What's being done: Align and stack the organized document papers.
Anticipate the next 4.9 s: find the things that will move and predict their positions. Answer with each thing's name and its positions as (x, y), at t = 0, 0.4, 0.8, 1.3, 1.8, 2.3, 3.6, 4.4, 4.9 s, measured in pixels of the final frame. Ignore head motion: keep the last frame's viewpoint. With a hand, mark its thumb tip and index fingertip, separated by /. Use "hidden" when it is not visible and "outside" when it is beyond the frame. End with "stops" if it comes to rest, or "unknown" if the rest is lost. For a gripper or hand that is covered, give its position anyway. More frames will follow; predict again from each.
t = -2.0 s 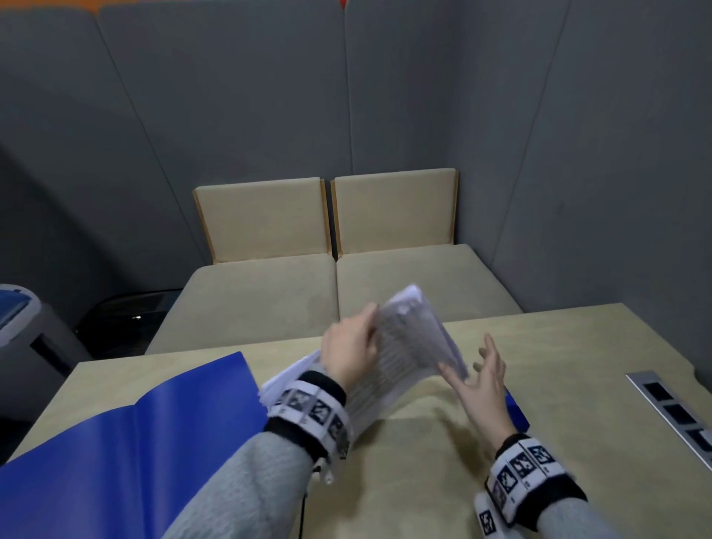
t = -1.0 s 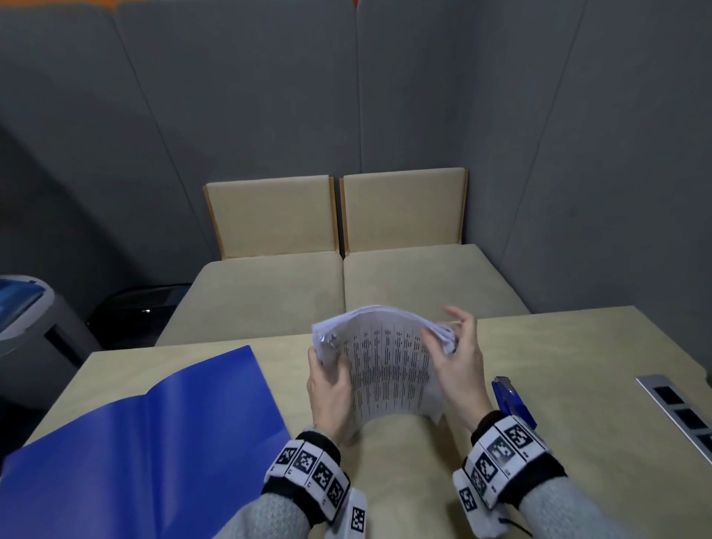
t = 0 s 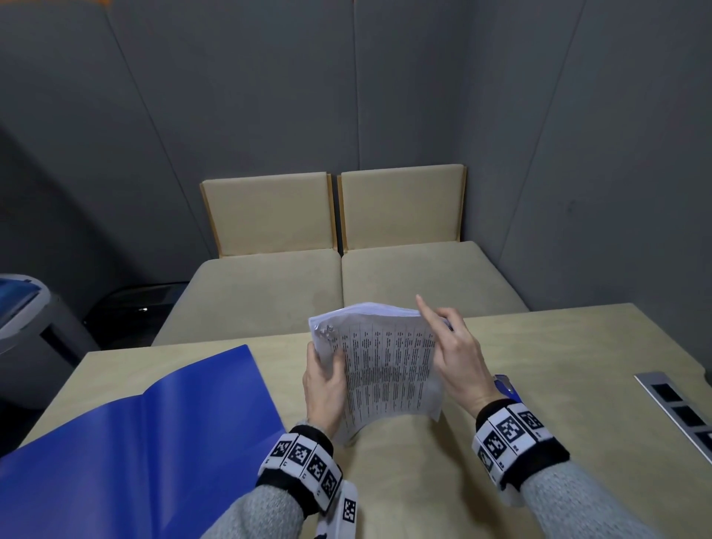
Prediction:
stack of printed papers: (382, 365) (386, 368) (383, 368) (386, 372) (387, 372) (389, 374) (398, 479) stops
left hand: (340, 348)/(337, 344) (341, 349)/(339, 343) (341, 350)/(340, 341) (327, 312)/(331, 331) (324, 312)/(327, 317) (354, 326)/(345, 313) (358, 404)/(364, 398) (357, 401)/(360, 395) (340, 398)/(340, 397)
right hand: (442, 335)/(421, 295) (445, 316)/(436, 304) (451, 337)/(438, 295) (445, 327)/(429, 309) (441, 325)/(425, 315) (450, 334)/(427, 313) (439, 406)/(420, 394) stops

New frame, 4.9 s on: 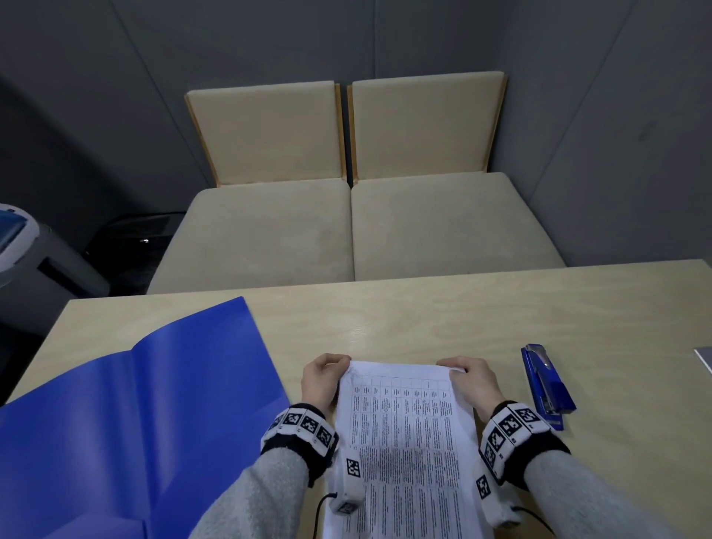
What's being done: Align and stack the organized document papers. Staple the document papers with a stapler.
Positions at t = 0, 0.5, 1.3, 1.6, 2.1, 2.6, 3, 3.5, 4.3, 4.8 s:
stack of printed papers: (406, 453) (403, 450) (408, 449) (400, 448) (388, 451) (392, 454) (394, 456) (394, 459) (381, 456) (383, 455)
blue stapler: (547, 385) (547, 385) (529, 364) (394, 317) (352, 327) (346, 333) (344, 337) (344, 335) (345, 328) (343, 328)
left hand: (348, 363)/(348, 363) (341, 362)/(348, 357) (340, 363)/(347, 355) (339, 363)/(344, 355) (334, 358)/(340, 348) (333, 357)/(338, 349) (332, 358)/(336, 349) (331, 359)/(337, 349) (352, 369)/(342, 350) (356, 371)/(347, 357)
right hand: (459, 372)/(438, 365) (456, 370)/(434, 362) (522, 348)/(552, 348) (394, 304)/(408, 301) (359, 311)/(374, 311) (350, 318)/(367, 314) (345, 321)/(363, 321) (342, 318)/(360, 326) stops

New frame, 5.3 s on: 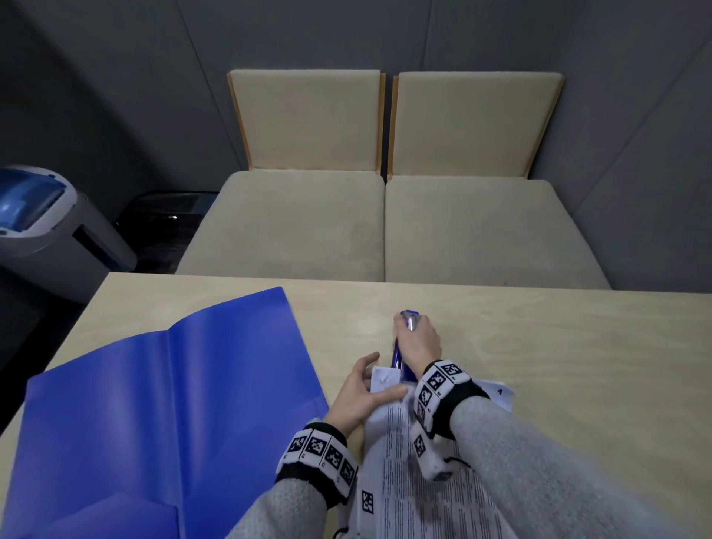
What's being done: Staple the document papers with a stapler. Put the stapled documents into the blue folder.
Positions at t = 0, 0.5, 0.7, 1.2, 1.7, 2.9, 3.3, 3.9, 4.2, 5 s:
stack of printed papers: (428, 472) (445, 473) (455, 472) (487, 405) (452, 379) (287, 321) (240, 342) (252, 390) (252, 385) (284, 400)
blue stapler: (405, 342) (582, 369) (585, 425) (591, 453) stops
blue folder: (175, 422) (175, 422) (175, 422) (175, 422) (175, 422) (178, 442) (170, 446) (168, 439) (183, 431) (209, 431)
left hand: (409, 388)/(382, 356) (393, 393)/(379, 380) (398, 381)/(371, 360) (413, 315)/(409, 319) (396, 390)/(383, 377) (231, 476)/(236, 452) (212, 495)/(232, 473) (228, 468)/(208, 471) (236, 428)/(223, 432) (223, 418)/(216, 426)
right hand: (400, 312)/(409, 324) (561, 362)/(585, 365) (563, 419)/(591, 408) (540, 372)/(528, 343) (491, 389)/(493, 364) (307, 368)/(309, 350) (269, 385)/(272, 351) (301, 394)/(307, 379) (318, 384)/(312, 393) (361, 386)/(361, 389)

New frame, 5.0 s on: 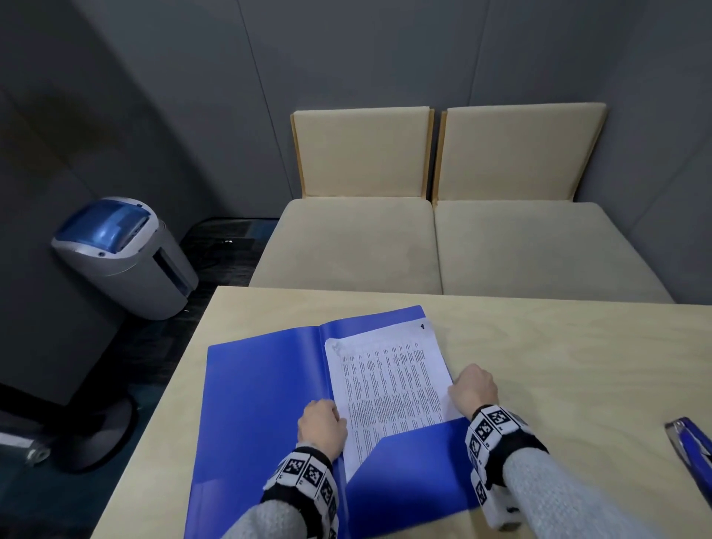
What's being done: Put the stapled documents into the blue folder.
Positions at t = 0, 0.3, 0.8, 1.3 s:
stack of printed papers: (392, 400) (393, 402) (466, 408) (470, 401)
blue folder: (332, 425) (333, 427) (402, 417) (414, 420)
left hand: (339, 414)/(336, 420) (340, 421)/(337, 424) (320, 403)/(298, 394) (288, 394)/(288, 416)
right hand: (461, 389)/(460, 392) (463, 397)/(462, 385) (535, 412)/(528, 410) (528, 394)/(535, 388)

